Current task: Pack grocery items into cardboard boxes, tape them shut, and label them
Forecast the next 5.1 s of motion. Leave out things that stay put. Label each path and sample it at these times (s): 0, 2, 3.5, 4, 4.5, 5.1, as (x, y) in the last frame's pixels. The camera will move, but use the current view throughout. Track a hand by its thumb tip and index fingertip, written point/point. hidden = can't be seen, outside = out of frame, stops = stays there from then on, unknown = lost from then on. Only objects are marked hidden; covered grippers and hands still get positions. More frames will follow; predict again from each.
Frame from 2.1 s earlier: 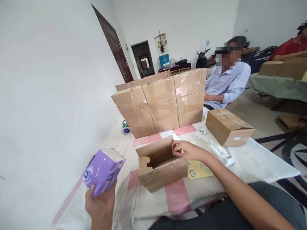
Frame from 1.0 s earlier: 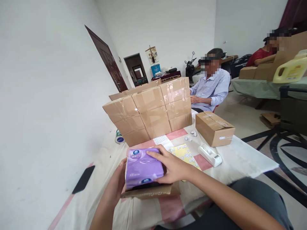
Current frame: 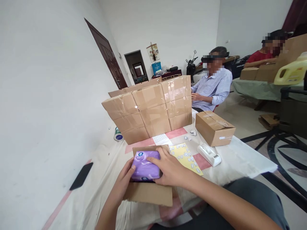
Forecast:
purple tissue pack: (145, 165) (154, 171) hidden hidden hidden hidden
long cardboard box with marker scribbles: (150, 184) hidden hidden (148, 171) (150, 164) (150, 164)
right hand: (155, 182)/(146, 158) (154, 179)/(162, 176) (200, 136)/(198, 140) (215, 145)/(216, 151) (212, 147)/(217, 154) (209, 143)/(214, 153)

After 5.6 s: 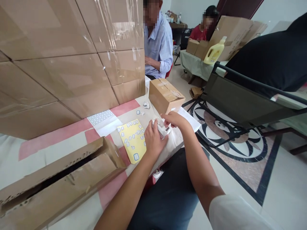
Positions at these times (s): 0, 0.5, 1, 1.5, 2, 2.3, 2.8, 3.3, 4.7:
right hand: (161, 115)/(165, 124) (160, 115)/(165, 125) (160, 115)/(166, 125) (160, 116)/(165, 125) (160, 116)/(165, 125) (160, 115)/(164, 123) (161, 115)/(165, 124) (158, 114)/(162, 125) (175, 130)/(178, 133)

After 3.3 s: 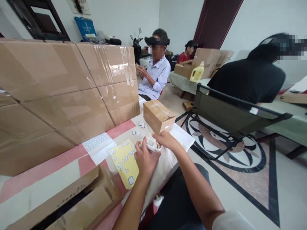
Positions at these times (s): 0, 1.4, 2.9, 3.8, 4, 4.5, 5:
right hand: (152, 134)/(157, 145) (170, 148)/(174, 151) (167, 146)/(171, 150) (165, 147)/(169, 151) (165, 146)/(169, 150) (165, 148)/(168, 152) (168, 150)/(172, 152)

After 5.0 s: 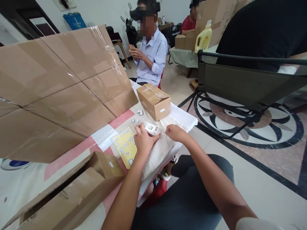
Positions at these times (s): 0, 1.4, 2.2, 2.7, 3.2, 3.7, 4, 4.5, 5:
long cardboard box with marker scribbles: (74, 194) (74, 194) (73, 197) (77, 190) (80, 191) (71, 177) stops
strip of clear tape: (164, 131) outside (57, 200) (72, 187) (77, 165) stops
small white label sticker: hidden hidden hidden hidden hidden (132, 140) (132, 140) (128, 142) (127, 160)
left hand: (157, 134)/(143, 125) outside outside (55, 203)/(62, 180) (55, 198)/(50, 177) (149, 179)/(148, 162) (142, 174)/(142, 160) (142, 172)/(142, 160) (126, 166)/(124, 168)
right hand: (167, 134)/(169, 135) outside (75, 191)/(69, 174) (76, 190)/(75, 171) (81, 172)/(79, 161) (135, 139)/(132, 138) (133, 141)/(133, 140) (128, 142)/(126, 142) (126, 157)/(126, 152)

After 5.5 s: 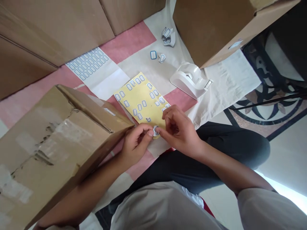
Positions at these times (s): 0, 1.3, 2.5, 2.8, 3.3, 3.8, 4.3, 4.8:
small white label sticker: (155, 131) (155, 136) (156, 138) (157, 139) (156, 139) (156, 136) stops
left hand: (152, 131)/(153, 136) (153, 134)/(153, 140) (155, 141)/(156, 143) (157, 141)/(158, 144) (155, 141)/(156, 143) (154, 141)/(155, 142) (154, 138)/(154, 141) (154, 138)/(154, 141)
right hand: (158, 130)/(165, 127) (157, 140)/(156, 137) (161, 141)/(162, 144) (162, 139)/(162, 144) (161, 139)/(161, 142) (163, 136)/(162, 140) (160, 136)/(160, 140) (160, 136)/(162, 142)

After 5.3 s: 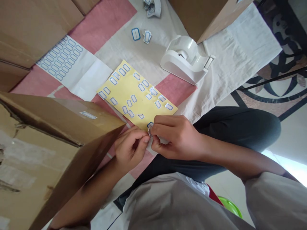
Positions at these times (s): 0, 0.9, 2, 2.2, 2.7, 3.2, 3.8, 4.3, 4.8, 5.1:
left hand: (148, 137)/(149, 140) (148, 135)/(148, 139) (152, 142)/(145, 138) (148, 134)/(146, 137) stops
right hand: (154, 135)/(156, 141) (158, 132)/(159, 139) (152, 135)/(153, 138) (153, 132)/(154, 136) (154, 132)/(155, 134) (155, 131)/(156, 134) (157, 130)/(158, 134) (158, 130)/(159, 133) (159, 128)/(159, 133) (159, 127)/(160, 132)

